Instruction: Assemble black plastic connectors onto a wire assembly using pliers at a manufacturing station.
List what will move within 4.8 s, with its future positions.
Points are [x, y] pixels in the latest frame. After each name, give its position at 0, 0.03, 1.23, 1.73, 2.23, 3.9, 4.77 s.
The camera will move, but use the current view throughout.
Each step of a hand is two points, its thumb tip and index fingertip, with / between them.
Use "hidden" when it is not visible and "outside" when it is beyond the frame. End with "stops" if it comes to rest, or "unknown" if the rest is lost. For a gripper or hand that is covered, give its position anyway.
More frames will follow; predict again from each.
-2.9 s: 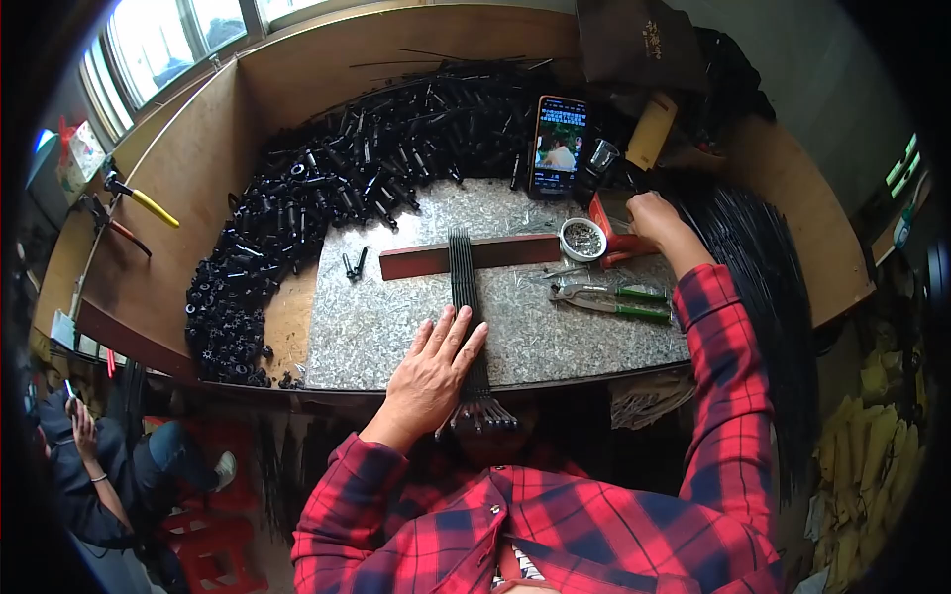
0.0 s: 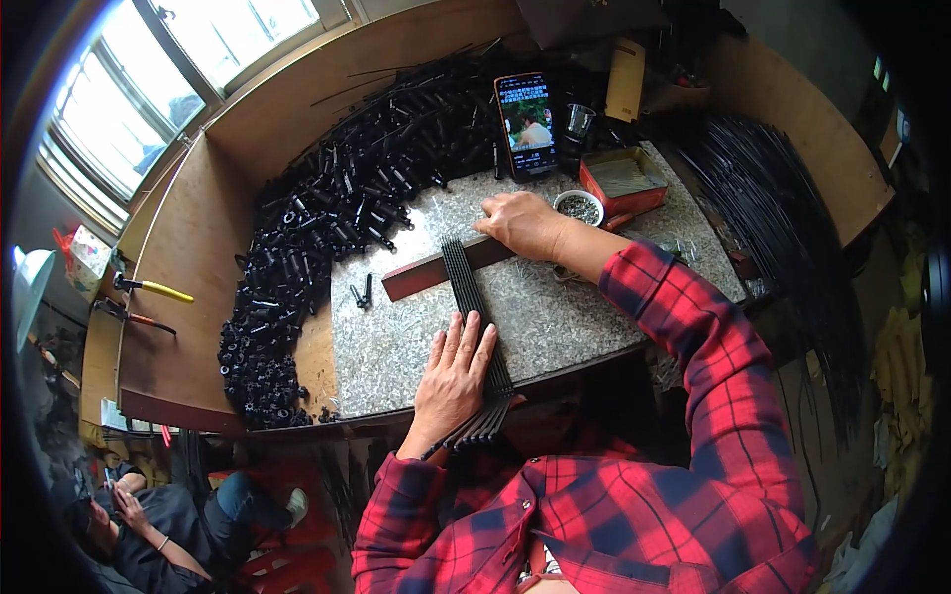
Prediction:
bundle of black umbrella ribs: [478, 334] [478, 334] [478, 334] [478, 334] [478, 334] [470, 323] [468, 299]
thin metal wire: hidden hidden hidden hidden hidden [539, 369] [447, 437]
right hand: [493, 229]/[492, 231] [492, 229]/[492, 231] [630, 163]/[628, 160] [646, 165]/[646, 154] [585, 209]/[576, 210] [588, 355]/[562, 347] [500, 439]/[478, 410]

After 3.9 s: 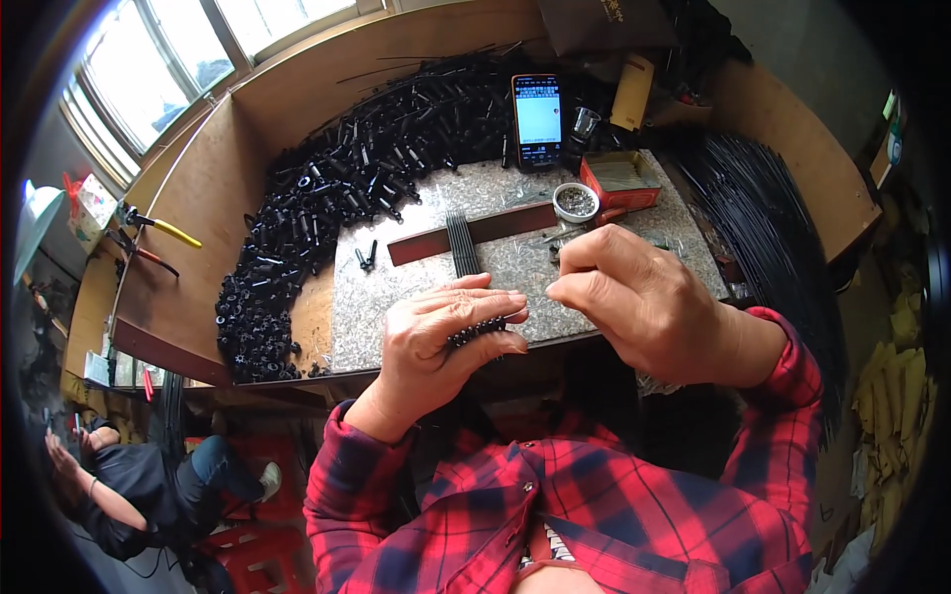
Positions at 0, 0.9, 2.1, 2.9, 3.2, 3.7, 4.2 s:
bundle of black umbrella ribs: [470, 282] [468, 267] [405, 310] [602, 226] [516, 321] [497, 336] [561, 341]
thin metal wire: [535, 300] [446, 354] hidden hidden hidden hidden hidden
left hand: [521, 344]/[519, 306] [529, 376]/[513, 329] [402, 290]/[417, 285] [545, 423]/[557, 402] [494, 381]/[508, 367] [492, 285]/[473, 221] [540, 335]/[534, 258]
right hand: [579, 295]/[557, 278] [495, 363]/[478, 327] [502, 363]/[493, 362] [540, 288]/[544, 297] [505, 372]/[512, 368] [488, 394]/[500, 384] [517, 341]/[475, 346]

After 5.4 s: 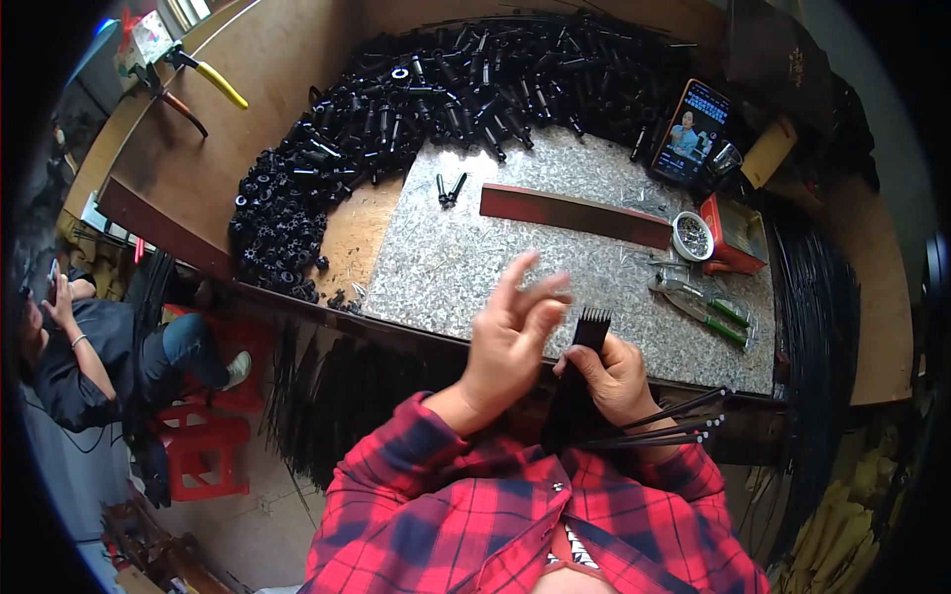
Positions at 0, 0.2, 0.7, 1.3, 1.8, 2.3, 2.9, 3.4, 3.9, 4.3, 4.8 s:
small black notched connector: hidden hidden hidden [534, 281] [548, 287] [553, 284] [559, 289] [566, 291] stops
left hand: [549, 295]/[530, 252] [419, 191]/[414, 182] [352, 167]/[349, 166] [524, 277]/[535, 248] [539, 284]/[547, 252] [544, 282]/[552, 250] [550, 287]/[559, 256] [554, 291]/[568, 270] [549, 294]/[550, 281] [556, 317]/[547, 307] [565, 320]/[567, 286]

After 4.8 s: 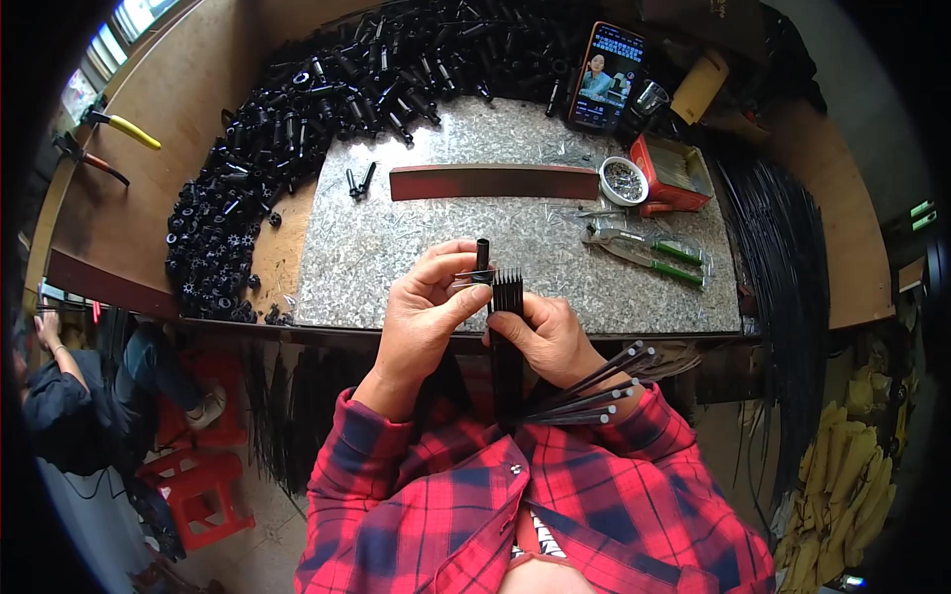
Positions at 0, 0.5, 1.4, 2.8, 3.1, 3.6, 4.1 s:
bundle of black umbrella ribs: [507, 359] [508, 359] [501, 368] [495, 375] [493, 374] [496, 363] [480, 347]
small black notched connector: [483, 263] [482, 265] [468, 278] [464, 286] [458, 284] [475, 278] [473, 270]
left hand: [486, 293]/[482, 257] [484, 293]/[479, 259] [471, 302]/[478, 274] [445, 298]/[482, 282] [449, 297]/[484, 277] [456, 294]/[488, 283] [455, 281]/[497, 260]
right hand: [493, 318]/[492, 328] [490, 321]/[488, 315] [485, 333]/[486, 330] [490, 334]/[485, 345] [484, 331]/[479, 342] [494, 334]/[489, 322] [472, 133]/[461, 129]

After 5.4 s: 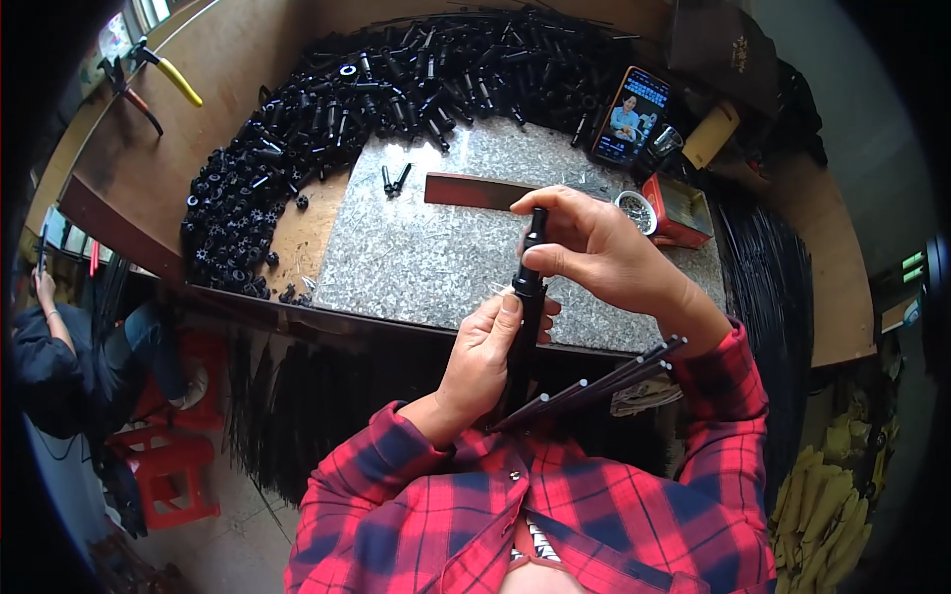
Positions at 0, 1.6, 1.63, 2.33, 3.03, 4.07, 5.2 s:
bundle of black umbrella ribs: [520, 364] [510, 364] [509, 363] [506, 360] [495, 358] [486, 367] [423, 358]
black plastic runner sleeve: [532, 249] [513, 251] [513, 251] [498, 256] [475, 252] [452, 267] [378, 257]
left hand: [509, 294]/[547, 300] [492, 290]/[527, 288] [494, 289]/[528, 288] [486, 294]/[520, 287] [464, 292]/[494, 276] [454, 302]/[482, 275] [339, 306]/[377, 277]
right hand: [527, 254]/[514, 212] [515, 314]/[507, 261] [514, 314]/[507, 263] [507, 317]/[504, 287] [501, 313]/[501, 333] [494, 324]/[472, 334] [422, 322]/[435, 332]

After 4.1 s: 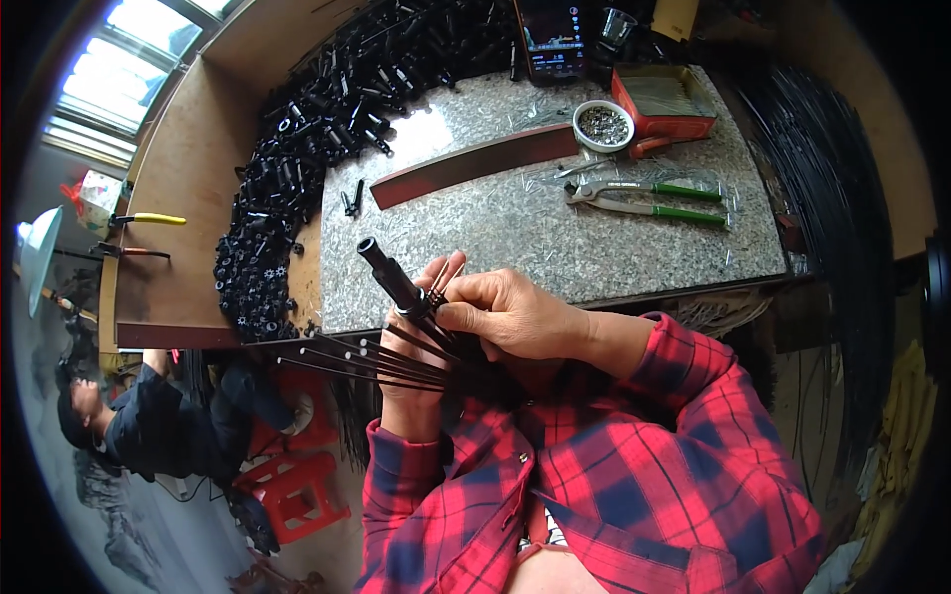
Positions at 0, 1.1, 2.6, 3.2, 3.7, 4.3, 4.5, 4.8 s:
bundle of black umbrella ribs: [453, 356] [387, 363] [349, 373] [355, 382] stops
black plastic runner sleeve: [389, 275] [316, 296] [292, 324] [294, 335] [292, 338] [292, 334] [293, 334] [291, 343]
left hand: [398, 307]/[437, 263] [307, 343]/[335, 306] [316, 346]/[309, 331] [315, 355]/[312, 337] [312, 363]/[310, 334] [320, 353]/[309, 337] [321, 354]/[309, 338] [322, 363]/[306, 340]
right hand: [440, 317]/[432, 328] [361, 339]/[387, 340] [338, 351]/[367, 344] [337, 355]/[362, 355] [333, 355]/[361, 355] [335, 348]/[358, 351] [339, 352]/[361, 352] [338, 360]/[359, 361]

